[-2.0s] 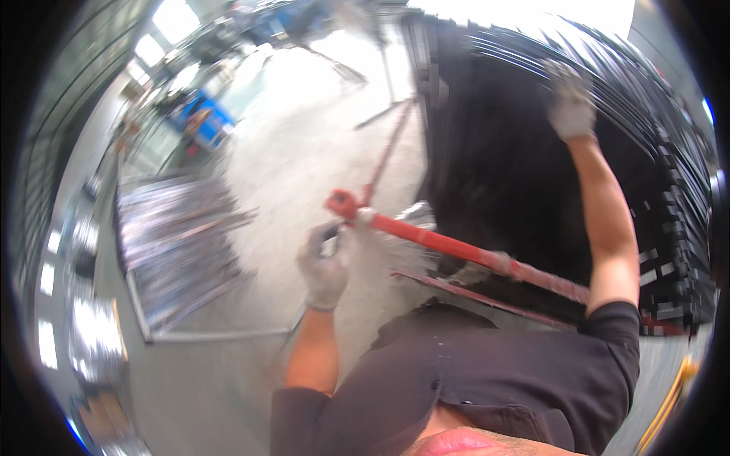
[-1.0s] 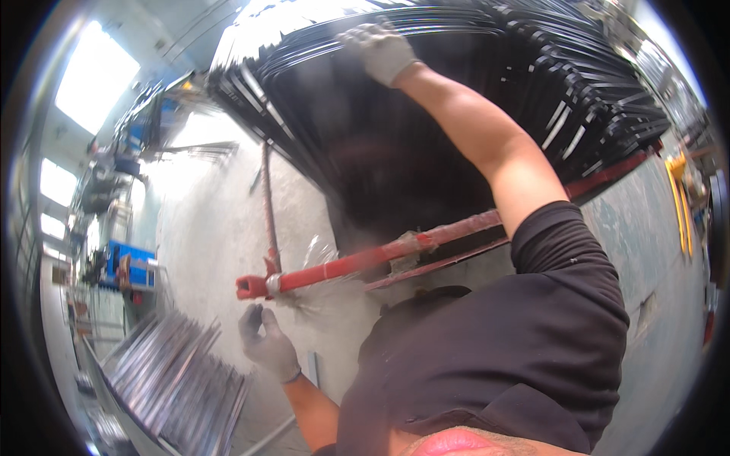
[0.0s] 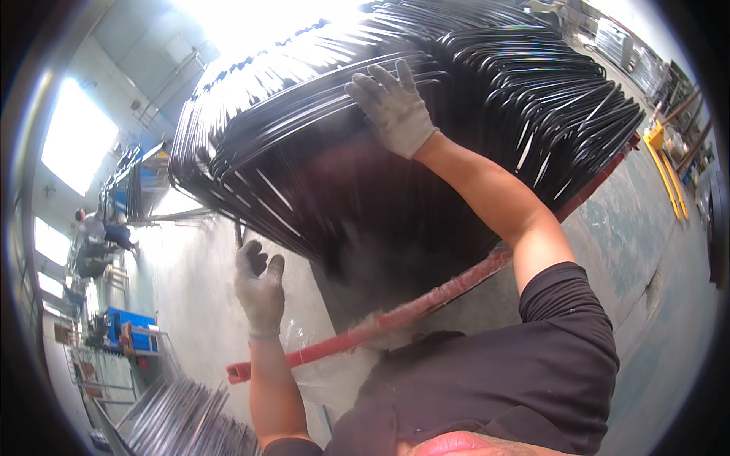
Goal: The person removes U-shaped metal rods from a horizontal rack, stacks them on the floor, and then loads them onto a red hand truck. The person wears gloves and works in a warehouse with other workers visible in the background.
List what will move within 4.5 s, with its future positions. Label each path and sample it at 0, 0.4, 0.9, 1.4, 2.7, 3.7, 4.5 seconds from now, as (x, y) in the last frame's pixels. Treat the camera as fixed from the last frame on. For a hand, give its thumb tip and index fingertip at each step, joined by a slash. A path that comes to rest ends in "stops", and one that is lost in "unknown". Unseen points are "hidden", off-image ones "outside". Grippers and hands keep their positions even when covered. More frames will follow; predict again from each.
left hand: (277, 257)/(258, 242) (273, 313)/(252, 301) (265, 402)/(248, 398) outside outside outside outside
right hand: (373, 106)/(352, 86) (333, 132)/(313, 108) (298, 137)/(276, 125) (138, 383)/(118, 386) outside outside outside

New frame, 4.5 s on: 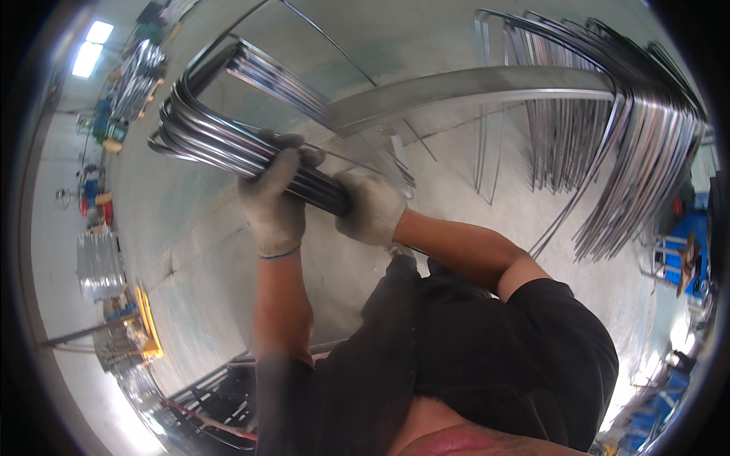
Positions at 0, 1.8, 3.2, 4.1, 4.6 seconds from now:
bundle of U-shaped metal rods: (205, 131) (65, 286) (65, 255) (137, 287) (152, 282)
left hand: (290, 156)/(279, 135) (115, 266)/(96, 250) (126, 391)/(115, 393) (188, 365)/(184, 366) (212, 355)/(199, 359)
right hand: (345, 211)/(338, 190) (199, 196)/(203, 190) (159, 224)/(148, 233) (185, 221)/(180, 221) (199, 220)/(192, 217)

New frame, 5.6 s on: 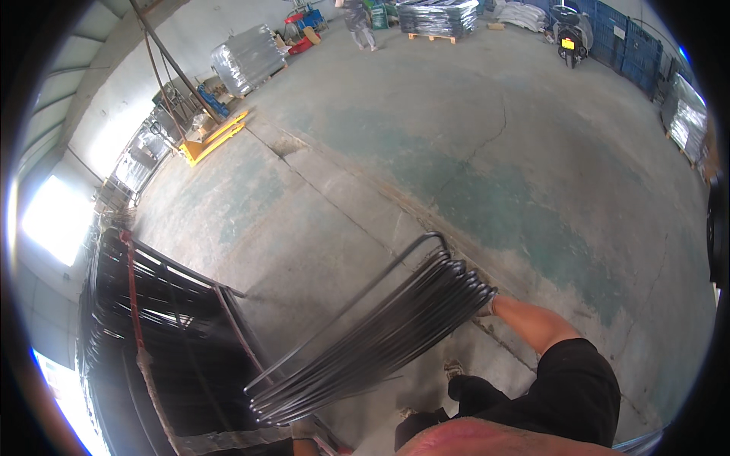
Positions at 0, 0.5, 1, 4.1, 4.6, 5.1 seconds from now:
left hand: (307, 391)/(296, 377) (320, 391)/(311, 379) (320, 392)/(313, 380) unknown
right hand: (450, 309)/(449, 293) (454, 308)/(453, 294) (450, 310)/(449, 298) (63, 263)/(60, 257) (71, 318)/(67, 312) (86, 359)/(81, 352)

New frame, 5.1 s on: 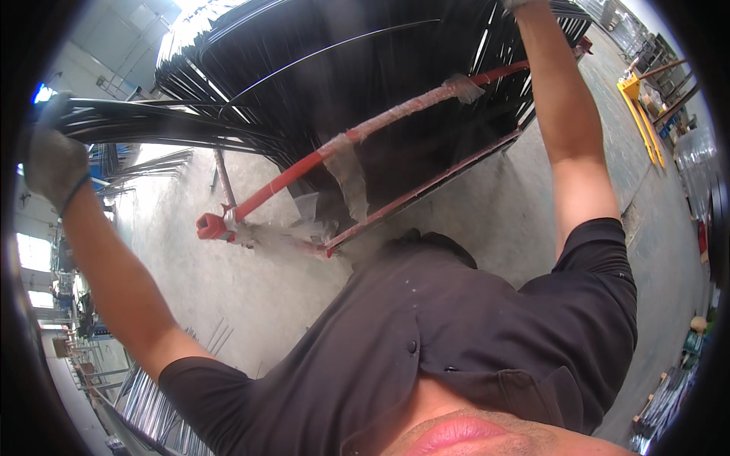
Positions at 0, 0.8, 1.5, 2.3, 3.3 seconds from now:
bundle of U-shaped metal rods: (143, 120) (195, 80) (271, 36) outside (282, 38)
left hand: (53, 113)/(54, 99) (118, 78)/(124, 64) (237, 121)/(228, 117) (229, 89)/(209, 83) (218, 49)/(198, 42)
right hand: outside outside (392, 55)/(415, 34) outside outside

